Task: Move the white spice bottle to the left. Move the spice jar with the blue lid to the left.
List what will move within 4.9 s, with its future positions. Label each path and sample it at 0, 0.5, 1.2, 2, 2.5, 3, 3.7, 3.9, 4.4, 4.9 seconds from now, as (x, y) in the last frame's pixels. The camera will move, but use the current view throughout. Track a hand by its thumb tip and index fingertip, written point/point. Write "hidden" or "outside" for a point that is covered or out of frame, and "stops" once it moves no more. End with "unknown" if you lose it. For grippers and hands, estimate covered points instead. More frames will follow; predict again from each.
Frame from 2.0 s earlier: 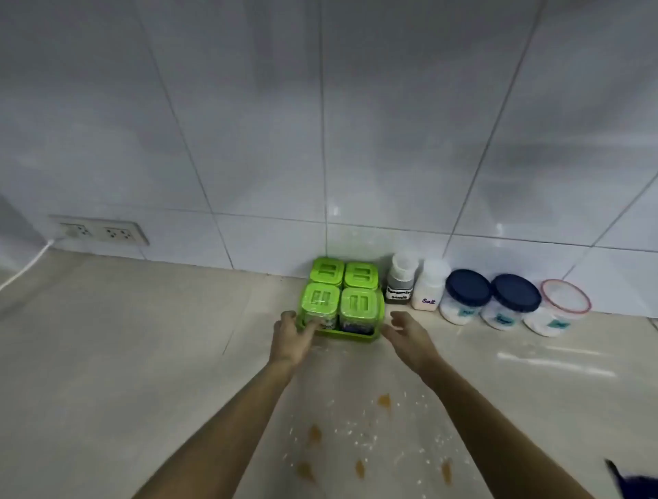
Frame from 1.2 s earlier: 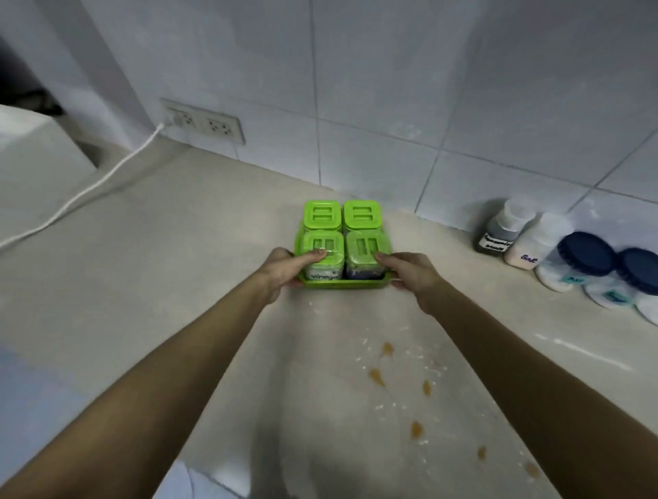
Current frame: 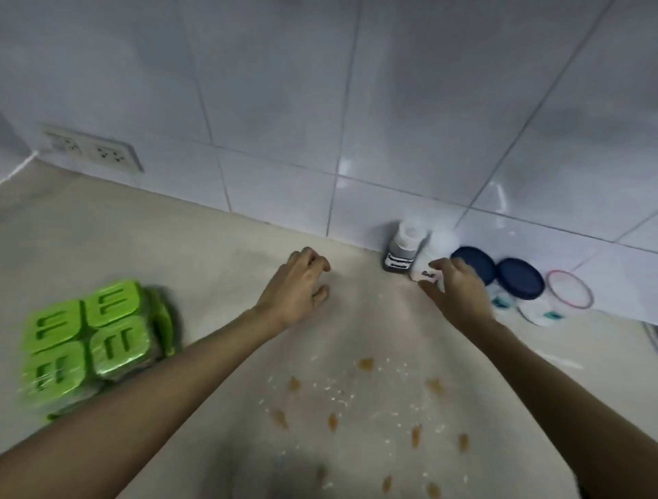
dark sauce bottle with white cap: (404, 248) (405, 254) (227, 270) (179, 278) (173, 273) stops
white salt bottle: (434, 256) (426, 260) (294, 258) (220, 269) (217, 261) stops
spice jar with blue lid: (474, 268) (474, 268) (474, 268) (474, 268) (474, 268) (474, 275) (299, 291) (225, 310) (205, 314) (202, 311)
spice jar with blue lid: (516, 284) (516, 284) (516, 284) (516, 284) (516, 284) (488, 284) (358, 282) (288, 291) (256, 296) (256, 294)
left hand: (325, 285)/(325, 264) (413, 248)/(415, 225) (226, 271)/(222, 241) (174, 266)/(163, 230) (359, 282)/(357, 271) (487, 287)/(475, 251) (311, 312)/(292, 266) (237, 329)/(216, 287) (215, 328)/(189, 296) (425, 366)/(419, 340)
right hand: (421, 285)/(434, 267) (435, 254)/(444, 228) (288, 256)/(292, 228) (210, 276)/(220, 234) (454, 302)/(464, 281) (510, 295)/(527, 266) (356, 310)/(366, 261) (277, 320)/(282, 267) (241, 320)/(251, 271) (462, 343)/(464, 325)

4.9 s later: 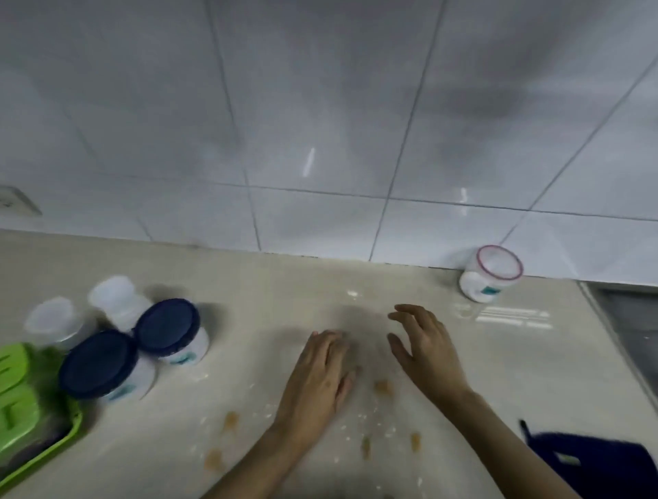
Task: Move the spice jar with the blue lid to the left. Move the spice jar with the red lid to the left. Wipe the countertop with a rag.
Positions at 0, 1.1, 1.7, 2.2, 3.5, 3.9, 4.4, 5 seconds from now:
clear spice jar with red-rimmed lid: (490, 274) (455, 265) (156, 410) (103, 436) stops
dark blue rag: (594, 463) (594, 463) hidden hidden outside outside outside outside
left hand: (363, 371)/(356, 345) (431, 317)/(409, 301) outside/(112, 491) outside outside outside outside outside/(146, 491)
right hand: (400, 339)/(400, 320) (444, 290)/(461, 245) (124, 465)/(142, 389) outside/(144, 419) outside outside outside outside/(397, 475)

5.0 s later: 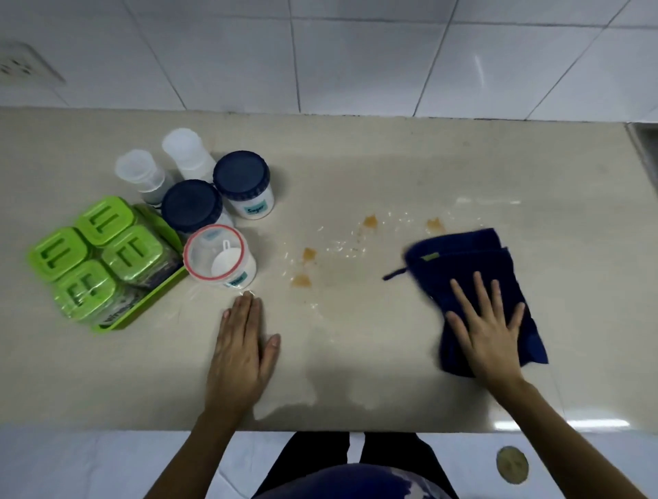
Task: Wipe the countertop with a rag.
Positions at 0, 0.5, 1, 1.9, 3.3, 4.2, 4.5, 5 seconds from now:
dark blue rag: (477, 298) (337, 266) (322, 275) (395, 238) (478, 192) (515, 229) (465, 264) (488, 276)
left hand: (274, 334)/(256, 302) (272, 330)/(248, 297) (271, 334)/(249, 299) (270, 335)/(249, 301) (375, 303)/(349, 272) (371, 304)/(349, 272) (373, 304)/(349, 271) (359, 295)/(338, 271)
right hand: (444, 313)/(450, 283) (312, 288)/(309, 256) (296, 299)/(293, 269) (383, 257)/(381, 231) (459, 207)/(460, 183) (461, 251)/(465, 228) (455, 290)/(445, 261) (443, 299)/(446, 270)

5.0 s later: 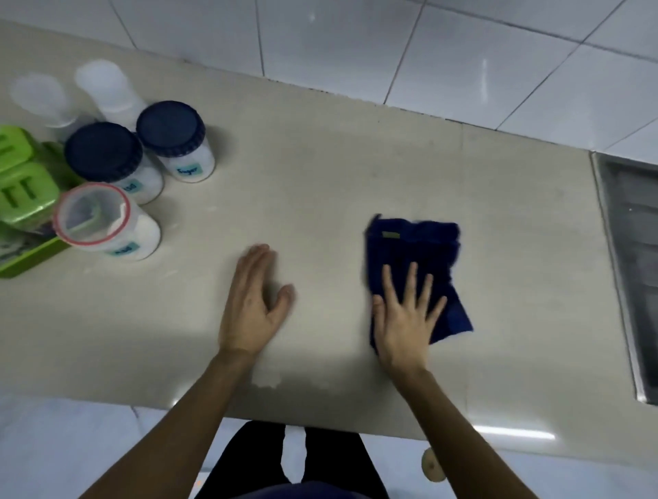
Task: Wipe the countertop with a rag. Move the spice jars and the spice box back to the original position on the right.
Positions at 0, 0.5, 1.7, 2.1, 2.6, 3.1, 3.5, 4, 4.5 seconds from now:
dark blue rag: (415, 279) (435, 295) (419, 284) (273, 258) (344, 274) (382, 290) (522, 343) (526, 328) (526, 328)
left hand: (282, 279)/(266, 251) (208, 296)/(202, 265) (204, 296)/(192, 257) (206, 294)/(186, 254) (208, 297)/(199, 259) (327, 325)/(314, 281) (409, 344)/(393, 301) (323, 324)/(307, 290) (120, 308)/(102, 294)
right hand: (371, 296)/(382, 268) (412, 314)/(420, 287) (395, 304)/(397, 275) (249, 294)/(243, 265) (301, 305)/(303, 275) (395, 335)/(396, 304) (533, 378)/(545, 351) (455, 353)/(461, 318) (190, 298)/(202, 242)

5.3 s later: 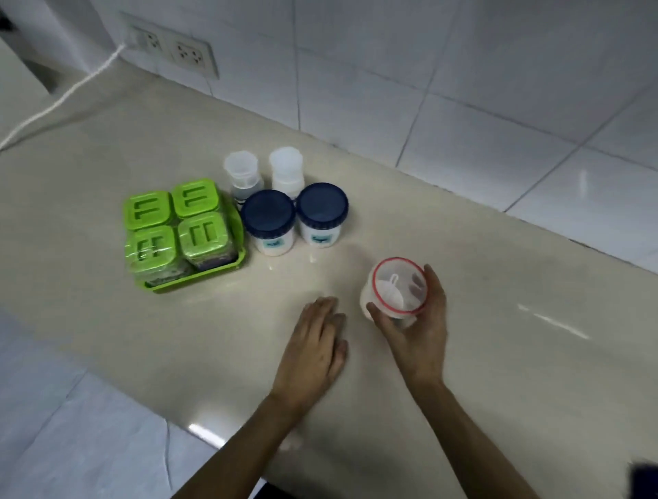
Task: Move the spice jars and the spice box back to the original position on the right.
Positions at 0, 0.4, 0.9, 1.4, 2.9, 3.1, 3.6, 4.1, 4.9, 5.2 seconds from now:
dark sauce bottle with white cap: (244, 176) (244, 176) (244, 176) (244, 176) (244, 176) (244, 176) (244, 176) (244, 176) (288, 188) (412, 194)
white salt bottle: (288, 171) (288, 171) (288, 171) (288, 171) (288, 171) (288, 171) (288, 171) (288, 171) (336, 184) (479, 206)
spice jar with blue lid: (269, 221) (269, 221) (269, 221) (269, 221) (540, 221) (560, 221) (581, 232) (569, 232) stops
spice jar with blue lid: (322, 213) (322, 213) (322, 213) (322, 213) (583, 245) (587, 242) (598, 250) (608, 255) stops
clear spice jar with red-rimmed lid: (395, 290) (608, 284) (653, 266) outside stops
left hand: (342, 342)/(337, 319) (464, 336)/(458, 314) (467, 336)/(459, 312) (443, 341)/(438, 323) (573, 238)/(556, 191) (588, 239)/(576, 195) (597, 246)/(583, 208) (355, 209)/(355, 192) (304, 179)/(310, 152) (432, 182)/(441, 157)
right hand: (368, 305)/(425, 266) (593, 286)/outside (640, 266)/outside (541, 263)/(556, 243) (590, 250)/(624, 227) (600, 247)/(634, 226) (616, 259)/(650, 234) (444, 239)/(448, 219) (348, 180)/(351, 149) (490, 193)/(503, 166)

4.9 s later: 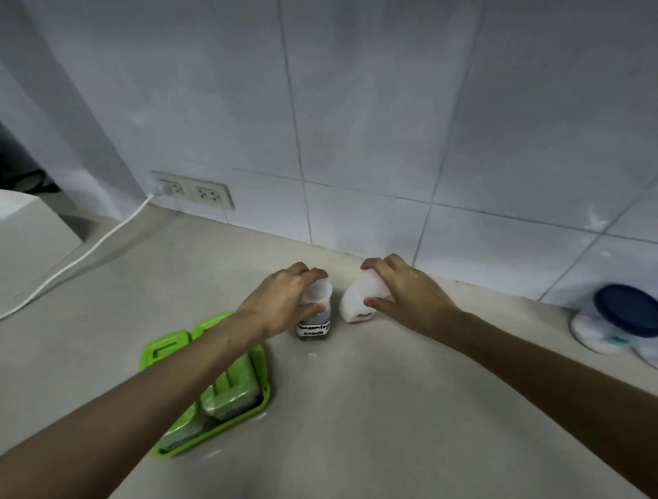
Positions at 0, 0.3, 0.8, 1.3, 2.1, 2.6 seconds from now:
green spice box tray with four containers: (206, 386) (206, 386) (206, 386) (206, 386) (200, 380) (357, 338)
dark sauce bottle with white cap: (315, 310) (440, 300) (522, 289) (529, 283) stops
white salt bottle: (362, 297) (515, 300) (550, 297) (565, 297) stops
left hand: (332, 303)/(335, 273) (467, 291)/(468, 263) (561, 280)/(561, 254) (488, 331)/(474, 313) (166, 410)/(171, 411) (333, 341)/(328, 354)
right hand: (378, 299)/(375, 266) (531, 293)/(534, 263) (583, 289)/(595, 258) (539, 359)/(540, 334) (235, 374)/(265, 364) (398, 351)/(396, 363)

